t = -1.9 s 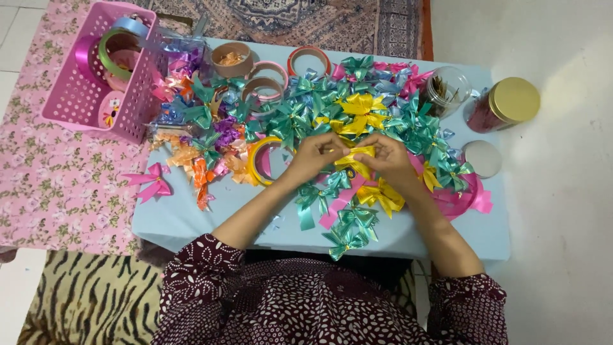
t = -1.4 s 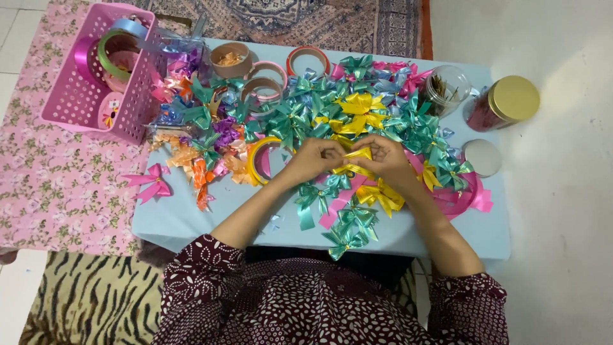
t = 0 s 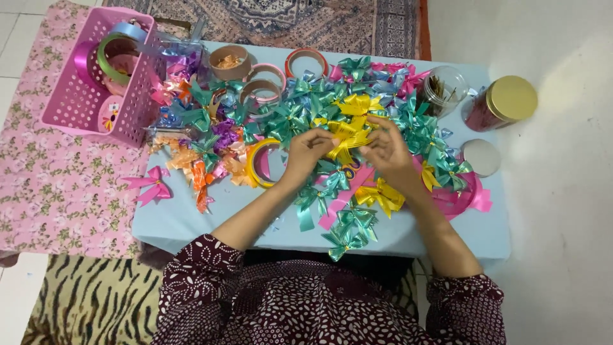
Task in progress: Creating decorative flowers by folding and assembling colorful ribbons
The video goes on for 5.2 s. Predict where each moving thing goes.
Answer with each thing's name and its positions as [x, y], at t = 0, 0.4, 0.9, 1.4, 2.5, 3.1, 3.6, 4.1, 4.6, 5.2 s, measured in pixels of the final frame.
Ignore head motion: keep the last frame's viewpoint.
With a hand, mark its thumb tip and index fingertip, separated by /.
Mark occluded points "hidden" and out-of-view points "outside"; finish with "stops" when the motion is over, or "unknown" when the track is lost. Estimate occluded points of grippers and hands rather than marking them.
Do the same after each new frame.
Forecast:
right hand: [361, 149]/[369, 119] [451, 95]/[447, 98] [442, 93]/[444, 96] [447, 112]/[443, 102] [438, 113]/[438, 107] [459, 87]/[455, 85] [433, 85]/[438, 91] [459, 92]/[457, 88] [464, 86]/[459, 79] [466, 81]/[463, 70]

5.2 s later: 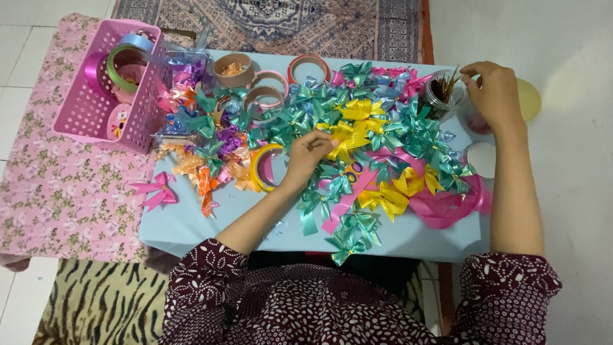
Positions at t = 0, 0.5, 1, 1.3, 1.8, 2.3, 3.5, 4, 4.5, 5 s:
gold twist tie: hidden hidden hidden hidden [455, 75] [428, 94] [345, 149] [342, 147] [342, 149] hidden
right hand: [466, 81]/[463, 70] [465, 83]/[461, 80] [443, 97]/[447, 85] [439, 95]/[440, 89] [454, 75]/[458, 73] [433, 87]/[435, 82] [344, 152]/[347, 141] stops

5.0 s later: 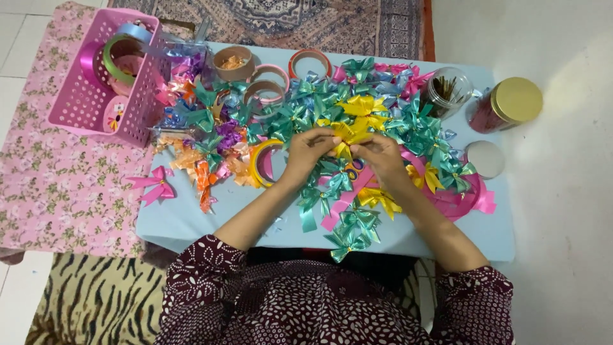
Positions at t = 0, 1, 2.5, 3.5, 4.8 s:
right hand: [350, 150]/[352, 142] [347, 151]/[350, 142] [348, 157]/[357, 140] [360, 148]/[370, 136] [354, 155]/[366, 124]

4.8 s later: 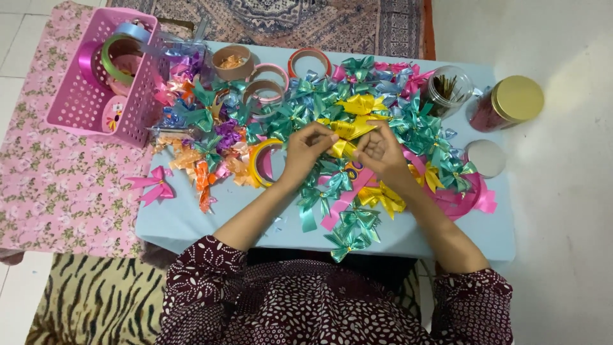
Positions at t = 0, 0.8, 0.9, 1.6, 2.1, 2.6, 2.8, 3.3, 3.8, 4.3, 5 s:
yellow ribbon bow: [349, 140] [353, 159] [354, 157] [354, 155] [352, 159] stops
left hand: [337, 137]/[335, 135] [347, 156]/[347, 152] [349, 154]/[348, 146] [346, 150]/[344, 147] [345, 153]/[347, 149] [346, 151]/[347, 148] [345, 152]/[347, 148] [345, 149]/[347, 145] stops
right hand: [354, 154]/[366, 123] [349, 159]/[348, 148] [351, 155]/[351, 145] [350, 159]/[350, 142] [348, 158]/[349, 151] [350, 153]/[353, 152] [351, 152]/[353, 151] [348, 153]/[352, 146] [347, 155]/[350, 146] [347, 160]/[348, 146] [348, 163]/[348, 157]

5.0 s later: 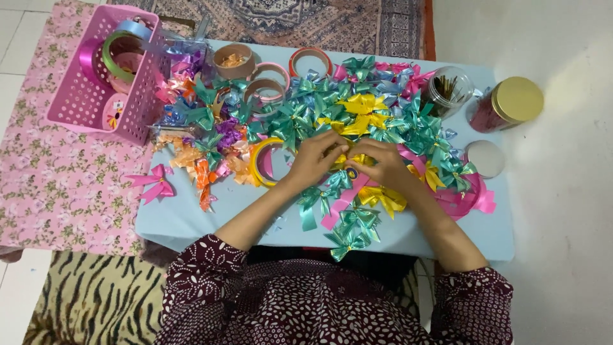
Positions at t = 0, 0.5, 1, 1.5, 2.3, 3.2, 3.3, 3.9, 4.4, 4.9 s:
left hand: [345, 147]/[349, 148] [345, 147]/[349, 146] [347, 158]/[350, 156] [351, 158]/[352, 153] [347, 149]/[347, 154] [341, 143]/[344, 145] [339, 142]/[341, 144] [337, 140]/[338, 144] [341, 146]/[341, 152] [346, 148]/[346, 152]
right hand: [348, 163]/[348, 157] [349, 163]/[350, 160] [348, 159]/[350, 157] [351, 156]/[351, 155] [347, 157]/[354, 146] [342, 148]/[342, 153] [341, 150]/[341, 153] [337, 156]/[348, 155] [347, 147]/[350, 154] [351, 152]/[351, 148]

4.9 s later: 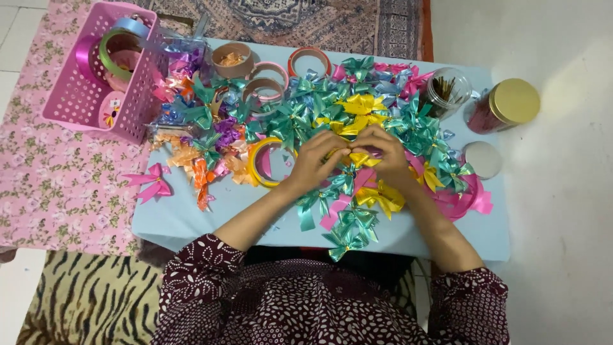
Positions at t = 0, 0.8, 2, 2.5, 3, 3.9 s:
yellow ribbon bow: [355, 156] [358, 161] [344, 151] [343, 152] [343, 143] [338, 151]
left hand: [348, 147]/[348, 152] [354, 152]/[352, 158] [342, 147]/[340, 152] [338, 146]/[338, 152] [339, 137]/[338, 146] [339, 147]/[338, 152]
right hand: [353, 151]/[352, 147] [355, 158]/[357, 155] [348, 150]/[346, 155] [339, 155]/[347, 162] [356, 148]/[357, 146] [344, 155]/[344, 153]

